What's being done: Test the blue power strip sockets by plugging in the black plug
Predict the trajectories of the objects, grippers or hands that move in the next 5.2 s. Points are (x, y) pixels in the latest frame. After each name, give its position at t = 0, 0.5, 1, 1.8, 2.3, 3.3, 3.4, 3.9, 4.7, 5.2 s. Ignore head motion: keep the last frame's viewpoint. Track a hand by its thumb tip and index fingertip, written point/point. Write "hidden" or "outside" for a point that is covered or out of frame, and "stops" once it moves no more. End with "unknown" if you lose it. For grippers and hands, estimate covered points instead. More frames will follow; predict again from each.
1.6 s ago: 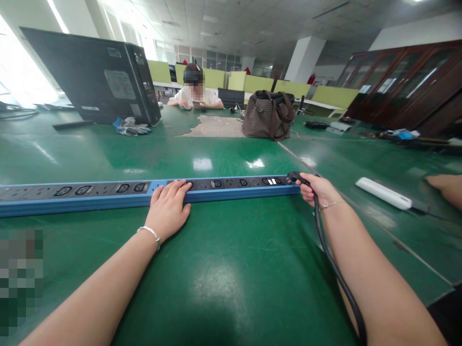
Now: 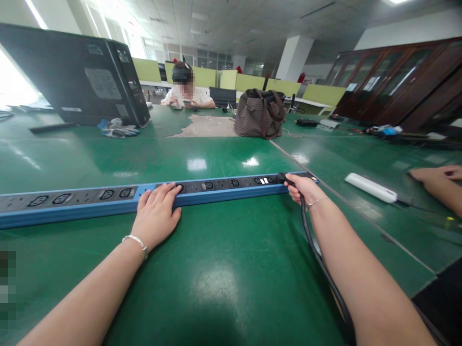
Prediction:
black plug with cable: (281, 178) (281, 177) (282, 177) (250, 178) (251, 178) (247, 181) (248, 180) (248, 178) (193, 183) (190, 183)
right hand: (287, 176)/(286, 183) (286, 176)/(286, 182) (288, 175)/(286, 181) (256, 176)/(252, 184) (257, 177)/(253, 184) (253, 179)/(250, 186) (252, 179)/(250, 187) (255, 174)/(252, 184) (200, 181)/(192, 190) (199, 182)/(191, 192)

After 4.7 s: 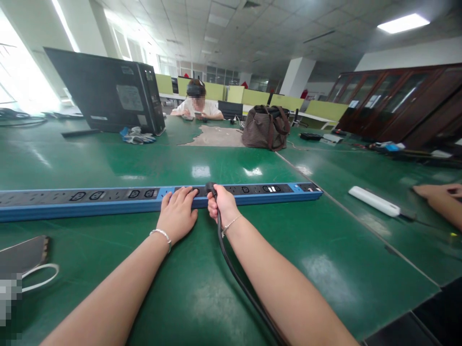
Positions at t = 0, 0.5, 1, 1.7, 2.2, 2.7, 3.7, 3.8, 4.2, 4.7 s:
black plug with cable: (210, 187) (208, 187) (207, 190) (207, 190) (210, 190) (211, 190) (211, 191) (210, 191) (211, 190) (216, 163)
left hand: (195, 208)/(196, 191) (194, 208)/(197, 191) (194, 208)/(197, 191) (194, 209)/(196, 191) (206, 195)/(205, 208) (212, 187)/(215, 202) (213, 186)/(216, 200) (213, 187)/(217, 198) (213, 187)/(215, 197) (214, 162)/(216, 177)
right hand: (215, 186)/(209, 194) (214, 187)/(207, 195) (207, 187)/(204, 195) (212, 189)/(210, 202) (233, 199)/(230, 190) (231, 203)/(227, 189) (222, 203)/(226, 186) (222, 203)/(224, 186) (220, 204)/(219, 188) (219, 204)/(219, 188)

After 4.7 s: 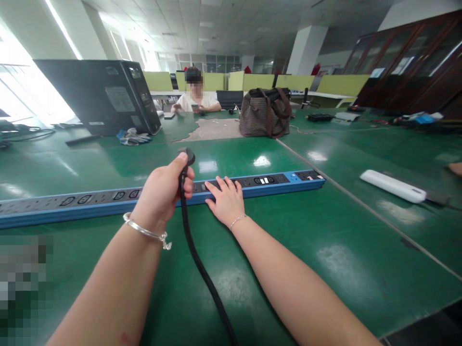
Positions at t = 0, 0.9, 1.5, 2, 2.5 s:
black plug with cable: (187, 158) (146, 188) (150, 191) (151, 191) hidden
left hand: (184, 157)/(188, 173) (142, 185)/(140, 196) (150, 189)/(146, 199) (150, 191)/(148, 200) unknown

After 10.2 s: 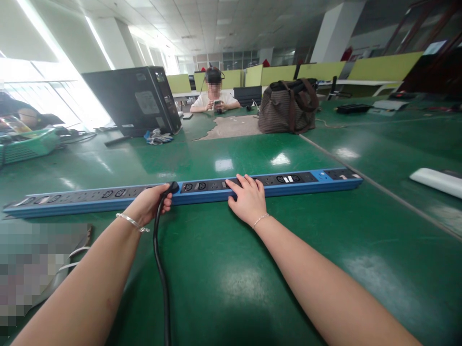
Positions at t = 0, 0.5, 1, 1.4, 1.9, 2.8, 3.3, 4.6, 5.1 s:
black plug with cable: (173, 187) (174, 186) (172, 188) (172, 188) (173, 187) (173, 187) (162, 183) (215, 180) (213, 183)
left hand: (170, 187)/(170, 196) (170, 187)/(170, 196) (151, 186)/(157, 188) (162, 190)/(169, 184) (160, 189)/(169, 186) (164, 190)/(170, 186) (163, 192)/(170, 186) (164, 188)/(172, 186) (164, 187)/(171, 186)
right hand: (231, 196)/(226, 182) (231, 196)/(226, 182) (225, 196)/(221, 185) (166, 197)/(164, 213) (164, 189)/(155, 202) (165, 189)/(158, 201) (152, 187)/(145, 206) (213, 181)/(207, 190) (211, 183)/(205, 191)

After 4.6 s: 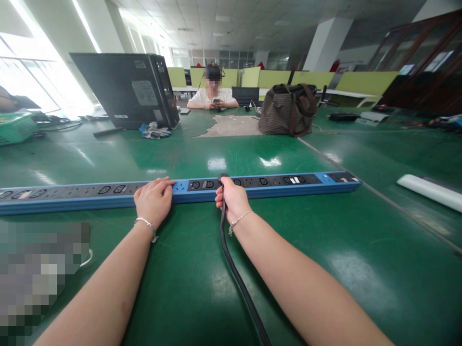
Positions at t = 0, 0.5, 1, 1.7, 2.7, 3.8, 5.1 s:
black plug with cable: (224, 179) (221, 181) (222, 183) (223, 181) (223, 182) (223, 181) (285, 176)
left hand: (170, 185)/(176, 183) (169, 184)/(175, 183) (170, 185)/(175, 183) (203, 197)/(205, 185) (211, 210)/(215, 189) stops
right hand: (222, 179)/(218, 189) (220, 181)/(215, 190) (220, 182)/(217, 193) (221, 183)/(218, 196) (221, 182)/(215, 195) (222, 182)/(219, 196) (291, 174)/(294, 181)

